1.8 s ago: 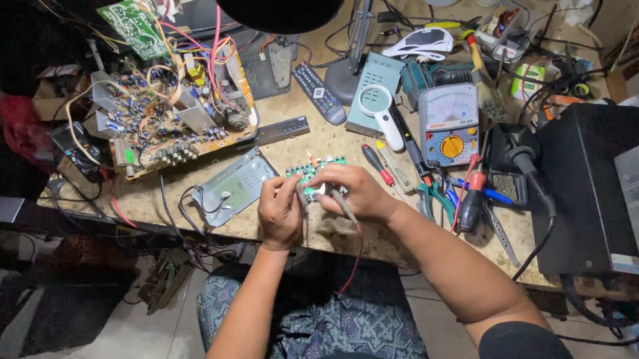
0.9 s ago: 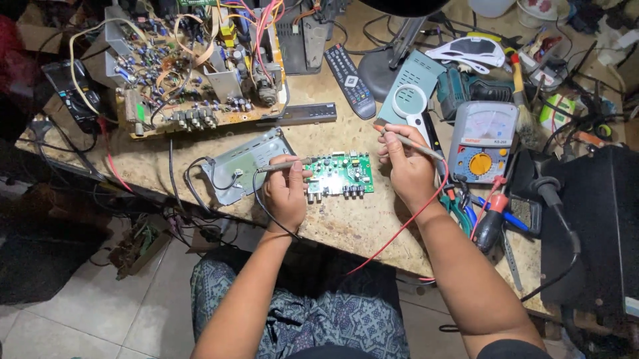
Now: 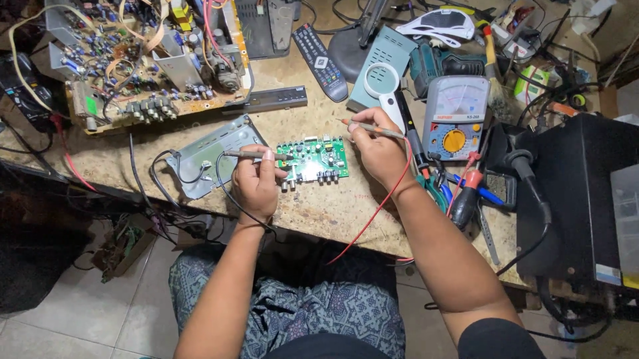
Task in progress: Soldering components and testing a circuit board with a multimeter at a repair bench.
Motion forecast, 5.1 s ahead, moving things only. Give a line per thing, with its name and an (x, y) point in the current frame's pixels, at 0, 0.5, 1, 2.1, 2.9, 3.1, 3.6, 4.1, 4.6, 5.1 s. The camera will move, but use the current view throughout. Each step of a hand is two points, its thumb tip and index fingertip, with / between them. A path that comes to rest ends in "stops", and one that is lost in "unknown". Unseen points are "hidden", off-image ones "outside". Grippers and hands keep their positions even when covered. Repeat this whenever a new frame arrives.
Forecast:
multimeter probe with red lead: (373, 129) (361, 140) (357, 152) (353, 151) (345, 163) (349, 157) (343, 174) (348, 154) (381, 136) (380, 124)
multimeter probe with black lead: (255, 155) (270, 159) (272, 158) (265, 158) (256, 160) (254, 160) (269, 158) stops
left hand: (267, 152)/(272, 153) (282, 158)/(286, 157) (283, 157)/(287, 156) (278, 156)/(282, 154) (266, 157)/(272, 153) (262, 155)/(264, 151) (280, 154)/(282, 151) (277, 152)/(281, 149) (279, 152)/(283, 149) (283, 153)/(278, 148)
right hand: (352, 125)/(352, 120) (344, 136)/(336, 132) (345, 169)/(344, 153) (346, 160)/(342, 150) (342, 166)/(335, 161) (346, 161)/(341, 156) (338, 182)/(334, 175) (324, 151)/(328, 146) (350, 128)/(331, 131) (357, 123)/(355, 111)

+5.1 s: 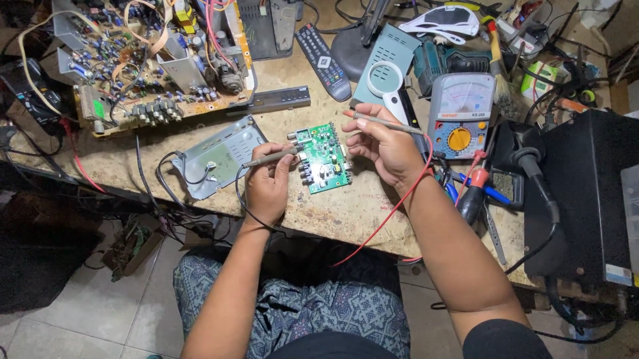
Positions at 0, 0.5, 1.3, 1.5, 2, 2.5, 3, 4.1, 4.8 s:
multimeter probe with red lead: (383, 123) (351, 144) (346, 149) stops
left hand: (287, 153)/(281, 148) (292, 153)/(292, 155) (298, 154)/(295, 153) (298, 153)/(295, 153) (297, 154)/(294, 153) (296, 155)/(293, 154) (298, 154)/(295, 154) (291, 152)/(289, 153) (293, 152)/(291, 152)
right hand: (361, 121)/(358, 110) (327, 152)/(324, 145) (327, 157)/(323, 150) stops

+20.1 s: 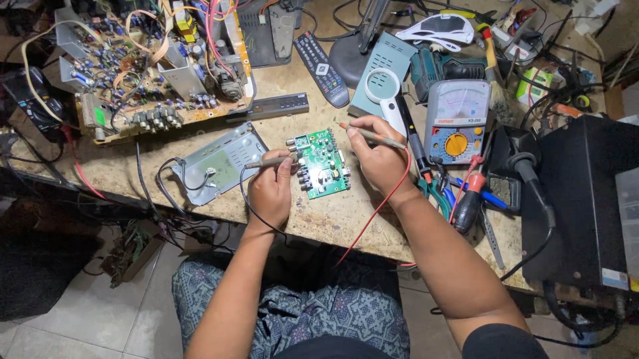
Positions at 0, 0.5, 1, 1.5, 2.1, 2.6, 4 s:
multimeter probe with red lead: (374, 137) (357, 151) (354, 156) (344, 160) (349, 162) (340, 173) (357, 152)
multimeter probe with black lead: (270, 162) (276, 168) (269, 167) (265, 163) (318, 214) (326, 224) (289, 178)
left hand: (287, 159)/(288, 155) (289, 159)/(291, 151) (280, 156)/(280, 149) (272, 156)/(275, 149) (323, 198)/(328, 187) (325, 206)/(329, 201) (295, 166)/(295, 159)
right hand: (350, 131)/(348, 122) (345, 155)/(341, 144) (341, 159)/(342, 148) (336, 162)/(336, 155) (319, 170)/(330, 154) (322, 184)/(321, 170) (350, 160)/(347, 150)

